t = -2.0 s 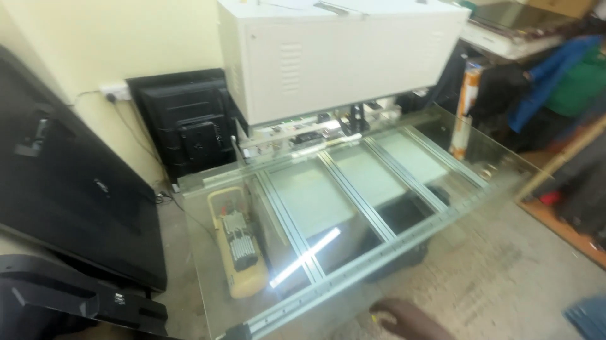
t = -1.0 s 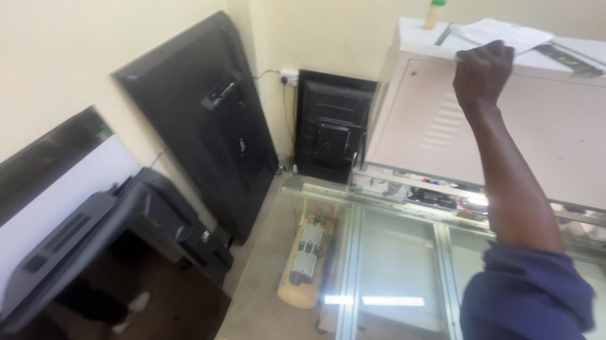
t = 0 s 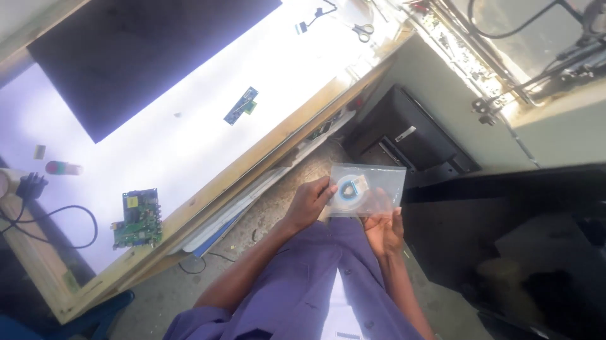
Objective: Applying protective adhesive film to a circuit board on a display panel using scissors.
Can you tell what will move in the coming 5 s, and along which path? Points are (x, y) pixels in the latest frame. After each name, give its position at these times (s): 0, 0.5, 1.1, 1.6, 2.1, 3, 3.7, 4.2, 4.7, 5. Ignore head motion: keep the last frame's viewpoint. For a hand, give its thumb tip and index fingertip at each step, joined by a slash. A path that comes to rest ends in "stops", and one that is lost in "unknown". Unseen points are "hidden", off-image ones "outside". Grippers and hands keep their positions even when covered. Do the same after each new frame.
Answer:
clear plastic bag: (369, 189) (364, 145) (370, 107) (322, 100) (319, 76) stops
blue and white adhesive film spool: (350, 190) (362, 153) (368, 140) (376, 115) (355, 106) (329, 89) (310, 114) stops
black and yellow handled scissors: (358, 28) (358, 28) (358, 28) (358, 28) (358, 28) (358, 28) (358, 28) (360, 30) (381, 42) (367, 113)
left hand: (337, 187)/(333, 194) (367, 128)/(352, 141) (365, 83)/(357, 103) (299, 65)/(299, 78) (322, 74)/(322, 61) (312, 76)/(310, 76) (310, 109)/(311, 104) (315, 116)/(311, 109) (309, 121)/(305, 107) (326, 119)/(321, 122)
right hand: (399, 209)/(381, 191) (400, 138)/(360, 135) (391, 108)/(367, 109) (382, 97)/(377, 99) (364, 87)/(359, 89) (340, 55)/(323, 55) (349, 72)/(349, 67) (370, 28)/(362, 23) (382, 53)/(383, 51) (372, 121)/(370, 113)

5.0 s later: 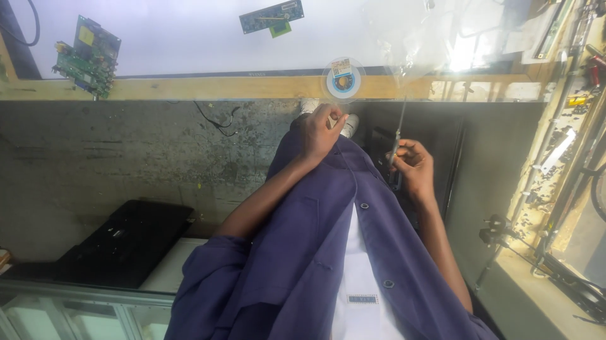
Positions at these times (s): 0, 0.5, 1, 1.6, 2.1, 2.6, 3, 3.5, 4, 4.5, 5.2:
black and yellow handled scissors: (398, 137) (384, 140) (387, 139) (361, 148) (334, 125) (328, 116) (329, 116) (333, 120) (439, 52) (431, 53) (431, 53)
thin strip of adhesive film: hidden hidden hidden hidden hidden hidden (298, 100) (295, 108) (301, 119) (314, 139) (320, 145)
left hand: (347, 115)/(339, 115) (356, 107)/(353, 107) (355, 104)/(353, 107) (325, 119)/(323, 117) (296, 115)/(296, 117) (290, 114)/(290, 117) (287, 112)/(289, 116) (281, 114)/(285, 116) (281, 120)/(285, 131) (290, 133)/(287, 151) (288, 145)/(289, 165)
right hand: (389, 156)/(397, 143) (375, 159)/(384, 147) (379, 157)/(387, 145) (364, 169)/(361, 153) (343, 146)/(335, 138) (335, 133)/(327, 127) (338, 132)/(333, 125) (341, 139)/(337, 130) (442, 64)/(452, 61) (392, 99)/(397, 98) (328, 153)/(334, 147)

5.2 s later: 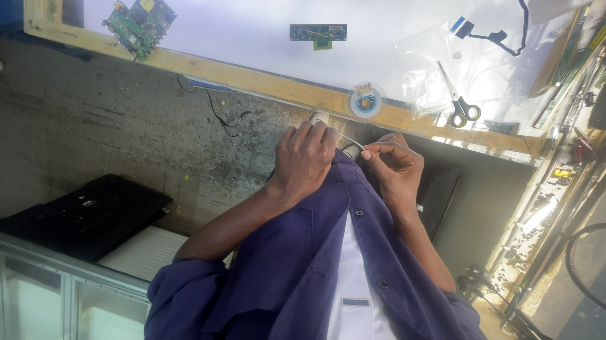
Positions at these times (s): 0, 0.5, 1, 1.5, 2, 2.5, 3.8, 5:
thin strip of adhesive film: (353, 142) (351, 139) (318, 79) (316, 42) (318, 38) (319, 39) (321, 39) (324, 45)
left hand: (323, 135)/(323, 151) (321, 137)/(318, 152) (289, 71)/(288, 72) (299, 40)/(299, 37) (298, 29)/(298, 31) stops
right hand: (358, 150)/(364, 148) (362, 143)/(368, 141) (342, 75)/(348, 74) (331, 43)/(333, 47) (338, 44)/(340, 47) (340, 45)/(341, 47) (341, 49)/(343, 50) (351, 57)/(348, 55)

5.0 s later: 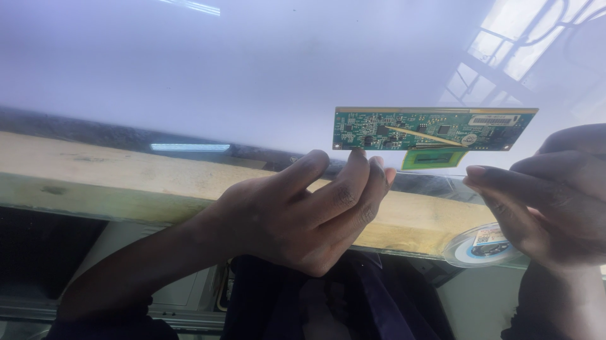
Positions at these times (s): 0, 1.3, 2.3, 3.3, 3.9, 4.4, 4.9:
right hand: (484, 169)/(479, 172) (479, 170)/(477, 174) (481, 172)/(478, 174) (477, 175)/(471, 173) (478, 173)/(474, 173) (478, 179)/(466, 172) (477, 177)/(468, 173)

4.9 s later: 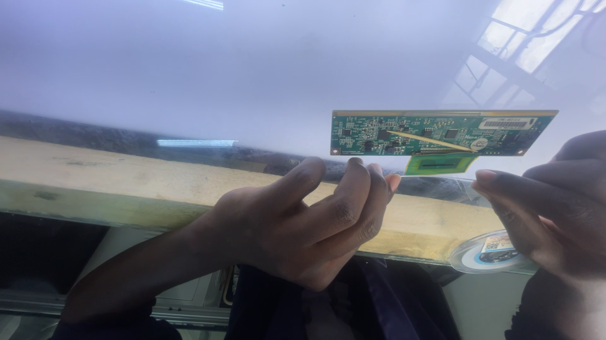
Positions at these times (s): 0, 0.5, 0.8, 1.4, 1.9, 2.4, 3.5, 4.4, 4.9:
left hand: (390, 188)/(383, 172) (395, 185)/(375, 175) (392, 186)/(376, 175) (394, 187)/(380, 172) (391, 188)/(392, 171) (381, 196)/(391, 171) (384, 196)/(387, 172) (394, 184)/(369, 183) (406, 174)/(340, 226)

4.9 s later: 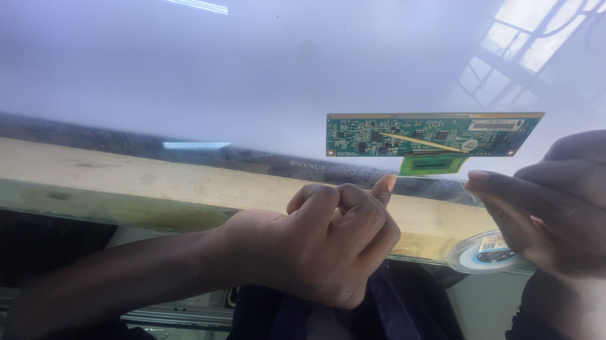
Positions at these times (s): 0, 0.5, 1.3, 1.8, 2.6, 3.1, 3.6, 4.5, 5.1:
left hand: (398, 172)/(336, 222) (398, 178)/(344, 195) (382, 178)/(401, 180) (379, 181)/(396, 177) (389, 178)/(393, 176) (394, 175)/(381, 176) (392, 175)/(386, 177) (366, 179)/(412, 176) (362, 181)/(412, 177)

